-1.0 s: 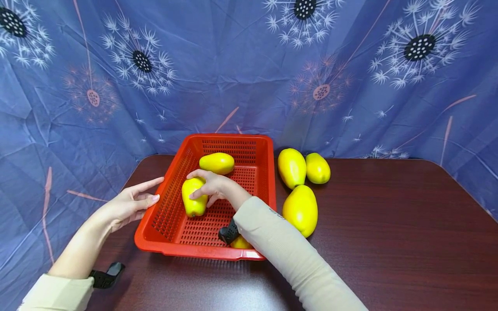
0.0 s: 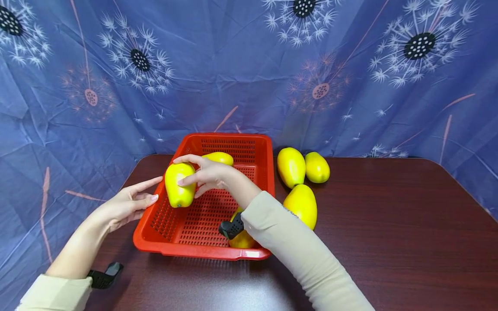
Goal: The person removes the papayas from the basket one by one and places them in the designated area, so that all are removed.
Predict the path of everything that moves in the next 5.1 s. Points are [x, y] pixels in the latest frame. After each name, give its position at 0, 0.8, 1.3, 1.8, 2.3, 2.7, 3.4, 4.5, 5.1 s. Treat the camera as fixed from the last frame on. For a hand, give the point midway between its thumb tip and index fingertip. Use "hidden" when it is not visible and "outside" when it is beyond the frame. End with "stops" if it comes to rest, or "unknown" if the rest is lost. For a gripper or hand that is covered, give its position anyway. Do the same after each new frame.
yellow papaya: [180, 185] [215, 165] [264, 160] [308, 159] [338, 163] [350, 171] [353, 183] [346, 173] [339, 165]
right hand: [179, 173] [217, 154] [273, 147] [318, 146] [350, 152] [363, 159] [366, 172] [353, 162] [345, 154]

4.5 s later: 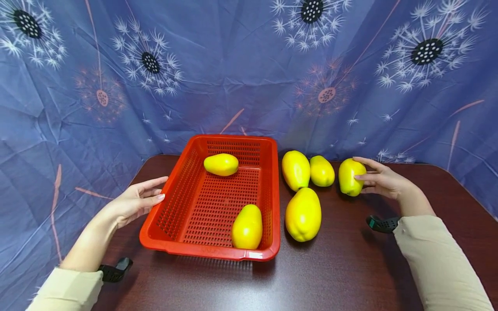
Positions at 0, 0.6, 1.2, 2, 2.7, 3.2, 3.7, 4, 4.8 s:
yellow papaya: [351, 177] [344, 169] [345, 169] [350, 168] stops
yellow papaya: [247, 228] [247, 228] [247, 228] [247, 228] [247, 228] [245, 229] [234, 230] [233, 230] [229, 218]
right hand: [358, 166] [350, 159] [355, 157] [324, 150] [255, 186] [244, 219] [227, 223] [224, 225] [224, 212]

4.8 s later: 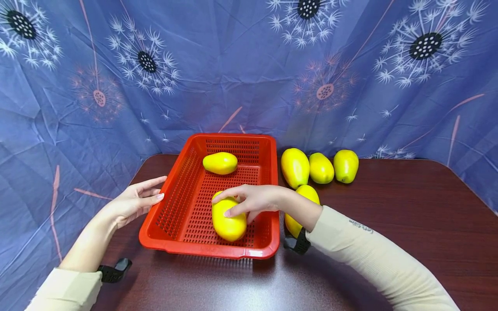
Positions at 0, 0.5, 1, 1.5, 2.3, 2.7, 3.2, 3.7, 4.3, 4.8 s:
yellow papaya: [229, 217] [232, 206] [243, 191] [268, 182] [297, 175] [312, 176] [327, 179] [340, 186] [344, 198] [339, 206]
right hand: [223, 211] [229, 198] [243, 183] [269, 172] [303, 165] [317, 168] [334, 170] [347, 176] [350, 189] [344, 197]

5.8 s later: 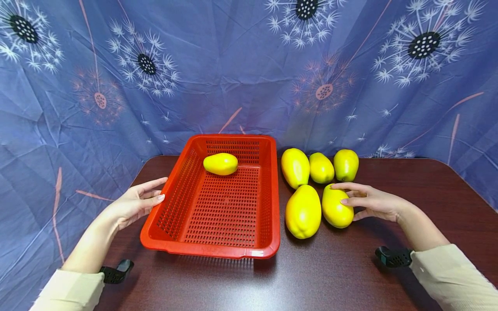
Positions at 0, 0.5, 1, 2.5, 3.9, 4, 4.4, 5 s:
right hand: [341, 195] [342, 195] [343, 193] [356, 179] [287, 141] [281, 140] [260, 139] [239, 140]

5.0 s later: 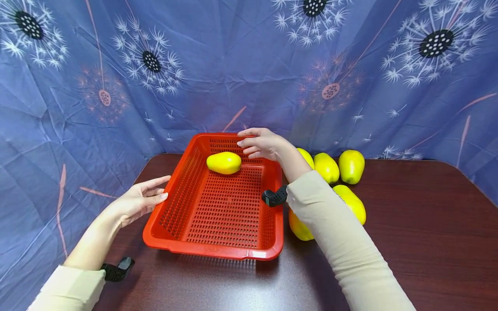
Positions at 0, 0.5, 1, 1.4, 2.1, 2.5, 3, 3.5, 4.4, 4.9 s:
yellow papaya: [224, 162] [224, 162] [223, 163] [221, 170] [211, 188] [209, 202] [200, 193] [204, 176] [217, 161] [229, 155]
right hand: [243, 140] [231, 145] [225, 154] [221, 163] [209, 183] [205, 197] [200, 187] [205, 169] [220, 151] [235, 145]

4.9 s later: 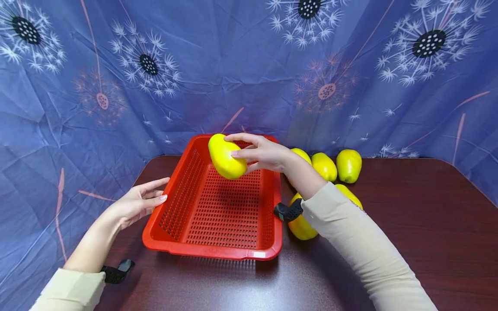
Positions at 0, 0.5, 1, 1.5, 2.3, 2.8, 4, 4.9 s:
yellow papaya: [227, 156] [248, 155] [268, 154] [290, 159] [327, 166] [351, 174] [382, 194] [378, 202]
right hand: [233, 147] [255, 144] [277, 144] [299, 148] [338, 157] [364, 167] [397, 187] [391, 194]

